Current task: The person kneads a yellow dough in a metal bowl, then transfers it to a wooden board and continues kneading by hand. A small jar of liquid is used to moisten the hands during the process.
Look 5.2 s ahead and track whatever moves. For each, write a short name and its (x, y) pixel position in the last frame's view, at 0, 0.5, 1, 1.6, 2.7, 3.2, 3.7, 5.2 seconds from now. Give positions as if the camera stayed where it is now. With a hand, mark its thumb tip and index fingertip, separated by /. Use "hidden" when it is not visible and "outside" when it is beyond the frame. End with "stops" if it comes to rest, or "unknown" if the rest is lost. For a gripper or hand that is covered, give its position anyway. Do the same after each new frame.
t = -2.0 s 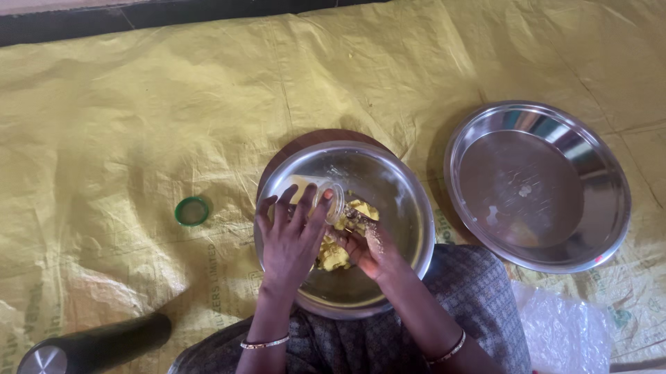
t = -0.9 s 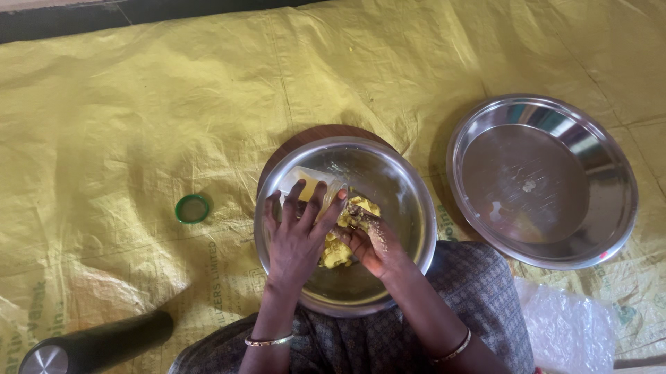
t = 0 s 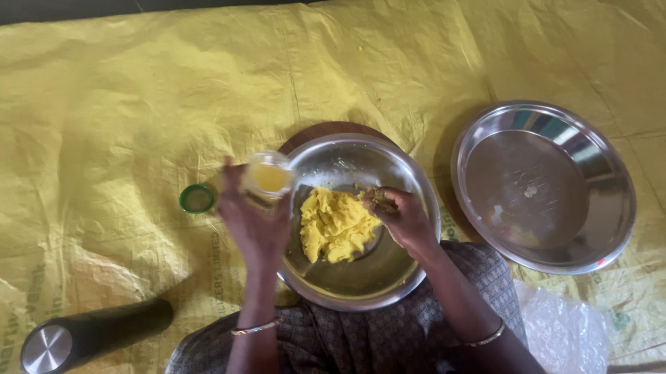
small clear jar of yellow liquid: (267, 178) (208, 213) (218, 219) (218, 225) stops
left hand: (290, 189)/(228, 161) (226, 221)/(171, 196) (235, 226)/(186, 200) (244, 221)/(188, 207) (276, 204)/(261, 187) stops
right hand: (368, 208)/(368, 200) (373, 211)/(367, 194) (341, 266)/(339, 233) (357, 205)/(358, 203) (313, 222)/(315, 214) (363, 203)/(356, 200) (292, 213)/(296, 212) (347, 194)/(349, 198)

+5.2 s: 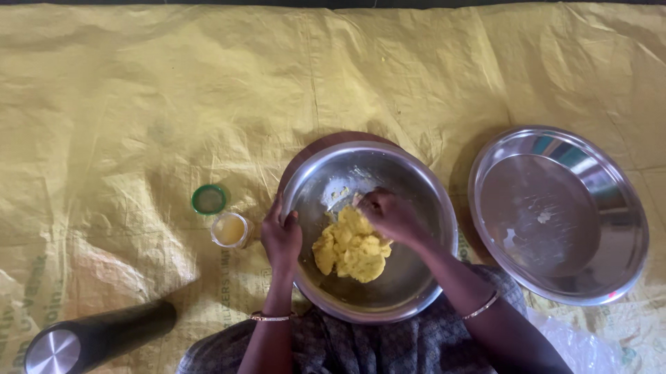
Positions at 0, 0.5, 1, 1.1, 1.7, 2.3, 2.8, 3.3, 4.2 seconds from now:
yellow dough: (353, 244) (351, 255) (343, 247) (346, 243) (364, 238) (354, 241) (347, 216) (371, 248) (361, 225)
deep steel mixing bowl: (368, 232) (371, 237) (370, 238) (370, 238) (372, 241) (373, 240) (369, 219) (364, 222) (380, 248)
left hand: (293, 213)/(278, 192) (294, 213)/(280, 189) (296, 212)/(281, 189) (295, 214)/(282, 191) (298, 214)/(285, 190) (297, 215)/(285, 192) (293, 214)/(278, 194) (289, 216)/(275, 193) (305, 216)/(296, 194)
right hand: (366, 208)/(367, 212) (360, 276)/(360, 215) (322, 275)/(309, 229) (329, 254)/(326, 220) (382, 288)/(353, 280) (339, 259)/(332, 226) (326, 210)/(327, 192) (395, 249)/(383, 217) (361, 230)/(367, 195)

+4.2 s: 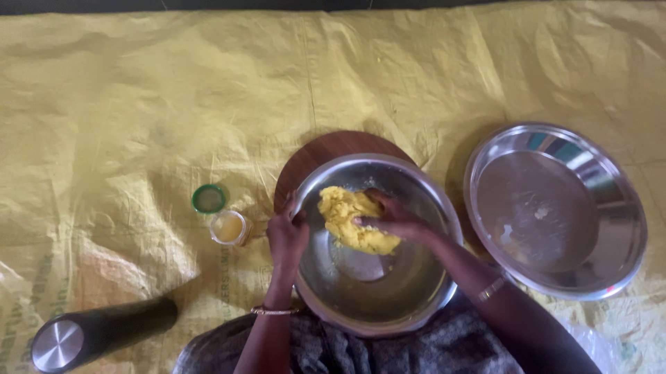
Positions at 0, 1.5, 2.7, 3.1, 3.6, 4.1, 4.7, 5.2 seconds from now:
yellow dough: (356, 221) (367, 229) (363, 245) (360, 256) (354, 233) (358, 249) (354, 221) (368, 236)
right hand: (356, 226)/(362, 193) (356, 238)/(355, 198) (341, 211)/(347, 189) (348, 271)/(360, 217) (322, 214)/(334, 186) (349, 301)/(336, 239) (340, 217)/(354, 181) (371, 250)/(368, 225)

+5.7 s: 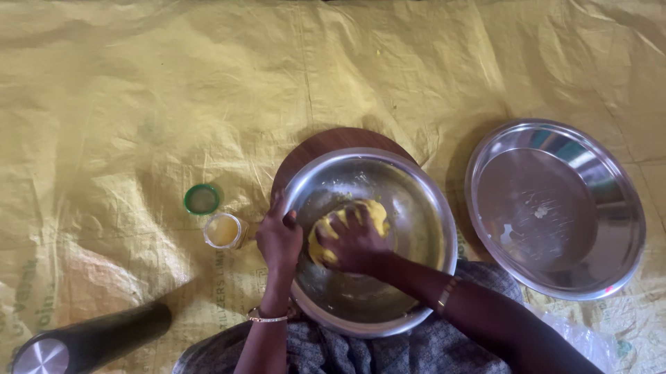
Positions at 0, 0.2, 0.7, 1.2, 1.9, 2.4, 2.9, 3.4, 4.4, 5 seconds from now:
yellow dough: (348, 233) (342, 211) (382, 270) (362, 237) (352, 237) stops
right hand: (325, 265)/(320, 230) (312, 217)/(318, 204) (384, 288)/(370, 246) (325, 235)/(329, 216) (419, 204)/(387, 219) (393, 209)/(391, 213) (393, 208)/(391, 201) (406, 206)/(402, 205) (396, 212)/(395, 204) (361, 258)/(358, 227)

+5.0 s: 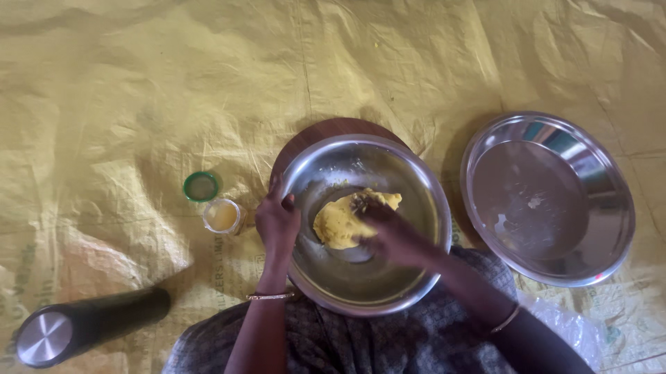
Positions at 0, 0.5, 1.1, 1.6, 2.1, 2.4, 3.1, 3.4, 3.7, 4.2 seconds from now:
right hand: (360, 241)/(357, 211) (392, 186)/(387, 184) (402, 192)/(407, 182) (398, 189)/(394, 180) (392, 189)/(386, 180) (401, 184)/(393, 182) (351, 237)/(356, 204) (366, 242)/(362, 211) (355, 227)/(352, 194) (378, 217)/(380, 192)

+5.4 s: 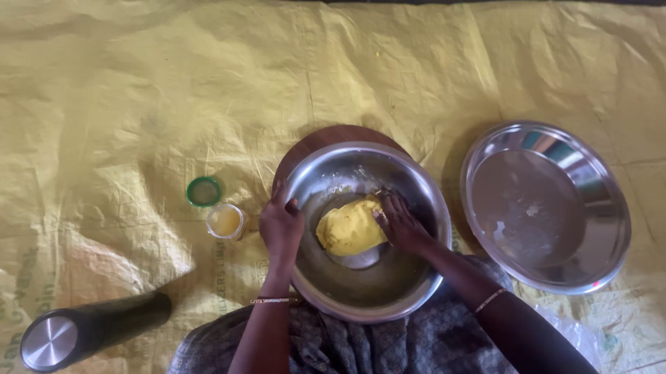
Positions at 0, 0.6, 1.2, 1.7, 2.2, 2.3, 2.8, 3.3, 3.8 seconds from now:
yellow dough: (353, 226) (356, 221) (360, 220) (361, 223) (359, 224) (358, 212) (381, 231) (368, 248) (359, 243)
right hand: (377, 215)/(382, 191) (334, 248)/(339, 205) (319, 243)/(314, 221) (338, 268)/(314, 237) (329, 251)/(316, 217) (339, 237)/(345, 198) (420, 203)/(413, 190) (352, 264)/(353, 230) (327, 242)/(336, 227)

